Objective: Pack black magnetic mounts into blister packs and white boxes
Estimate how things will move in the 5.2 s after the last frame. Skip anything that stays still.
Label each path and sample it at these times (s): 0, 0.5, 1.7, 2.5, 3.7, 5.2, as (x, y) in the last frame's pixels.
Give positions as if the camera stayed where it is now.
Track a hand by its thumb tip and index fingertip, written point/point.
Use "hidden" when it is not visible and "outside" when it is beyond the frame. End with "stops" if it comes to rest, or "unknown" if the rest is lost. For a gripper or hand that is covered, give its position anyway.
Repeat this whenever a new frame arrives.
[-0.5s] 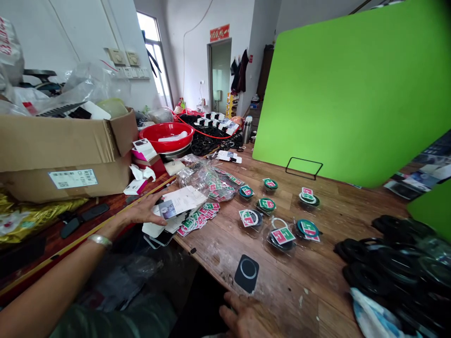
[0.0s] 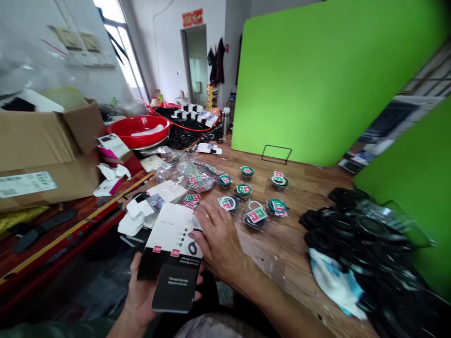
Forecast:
white and black product box: (173, 252) (203, 262) (212, 282) (210, 285) (206, 300) (236, 238)
left hand: (143, 249)/(189, 256) (187, 293)/(200, 278) (211, 327)/(219, 246) unknown
right hand: (195, 233)/(195, 215) (202, 252)/(205, 238) (218, 297)/(219, 306) (223, 260)/(232, 229) (216, 278)/(208, 263) (227, 261)/(234, 240)

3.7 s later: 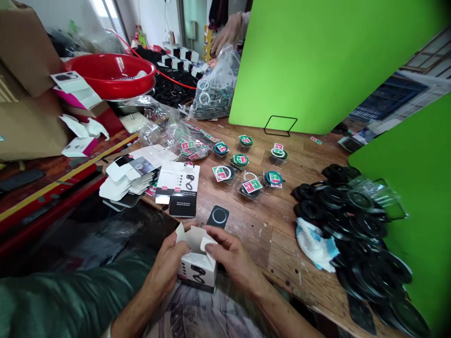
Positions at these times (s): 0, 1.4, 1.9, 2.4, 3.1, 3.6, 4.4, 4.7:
white and black product box: (197, 261) (236, 205) (210, 216) (207, 218) stops
magnetic mount in blister pack: (251, 188) hidden (247, 187) (246, 198) stops
left hand: (192, 247)/(197, 224) (211, 218)/(204, 198) (215, 231)/(194, 205) (211, 234)/(190, 206) stops
right hand: (208, 243)/(200, 229) (219, 227)/(228, 208) (242, 193)/(247, 182) (246, 194)/(251, 183) (246, 176)/(250, 173) unknown

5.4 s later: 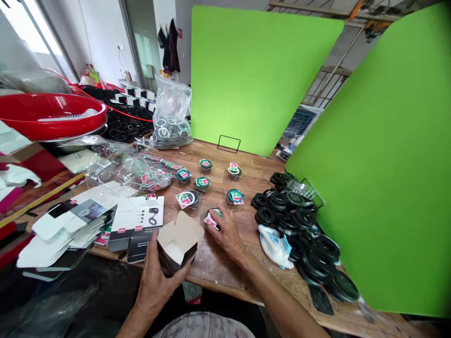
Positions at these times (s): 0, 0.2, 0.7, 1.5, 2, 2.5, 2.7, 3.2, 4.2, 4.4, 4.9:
white and black product box: (183, 243) (187, 240) (189, 252) (178, 250) (185, 245) (259, 233) stops
white and black product box: (138, 223) (138, 223) (138, 223) (138, 223) (138, 223) (140, 224) (144, 225) (161, 275) (157, 301) (170, 284) (159, 304)
magnetic mount in blister pack: (214, 220) (222, 215) (195, 253) (169, 252) (181, 247) (252, 230) (257, 230) stops
right hand: (211, 223)/(210, 211) (215, 227)/(213, 208) (196, 282)/(195, 263) (180, 260)/(167, 234) (175, 270)/(178, 273) (256, 242)/(252, 246) (230, 242)/(227, 238) (162, 253)/(165, 235) (170, 286)/(166, 267) (186, 259)/(189, 236) (182, 271)/(185, 276)

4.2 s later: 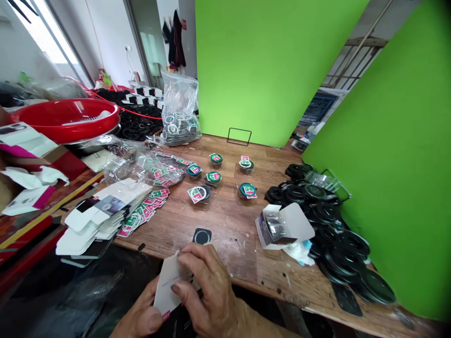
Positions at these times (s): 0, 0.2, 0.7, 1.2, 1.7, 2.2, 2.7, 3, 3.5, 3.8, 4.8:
white and black product box: (175, 291) (186, 276) (177, 294) (173, 292) (193, 262) (181, 278) (190, 291) (192, 296) (197, 304) (177, 278) (165, 237)
left hand: (163, 301)/(180, 270) (172, 272)/(181, 263) (159, 281)/(172, 267) unknown
right hand: (186, 279)/(181, 260) (200, 252)/(202, 231) (197, 264)/(200, 269) (192, 277)/(200, 277) (182, 264)/(187, 225) (193, 254)/(191, 238) (198, 269)/(192, 263) (202, 269)/(190, 263) (201, 281)/(194, 273) (199, 270)/(180, 269) (191, 205)/(198, 193)

